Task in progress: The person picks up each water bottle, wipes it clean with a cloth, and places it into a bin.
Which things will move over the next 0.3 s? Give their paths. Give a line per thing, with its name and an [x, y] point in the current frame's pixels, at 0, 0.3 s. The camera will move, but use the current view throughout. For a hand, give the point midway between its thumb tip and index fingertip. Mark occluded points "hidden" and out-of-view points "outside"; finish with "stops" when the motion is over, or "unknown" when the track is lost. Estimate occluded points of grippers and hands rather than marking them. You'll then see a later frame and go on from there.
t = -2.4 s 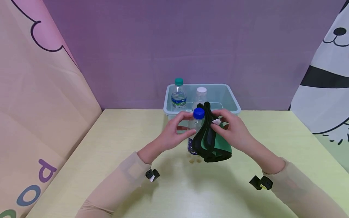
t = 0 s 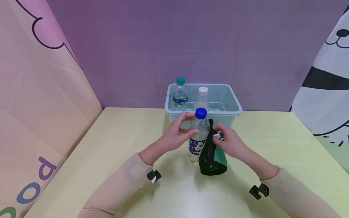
green cloth with black trim: [213, 153] [215, 160]
right hand: [206, 134] [203, 143]

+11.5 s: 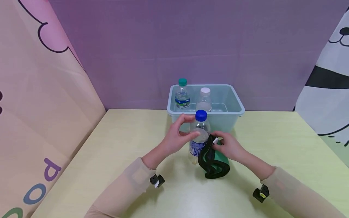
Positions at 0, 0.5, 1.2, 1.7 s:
green cloth with black trim: [213, 159] [218, 154] [232, 151] [239, 150]
right hand: [205, 141] [212, 138] [226, 138] [232, 137]

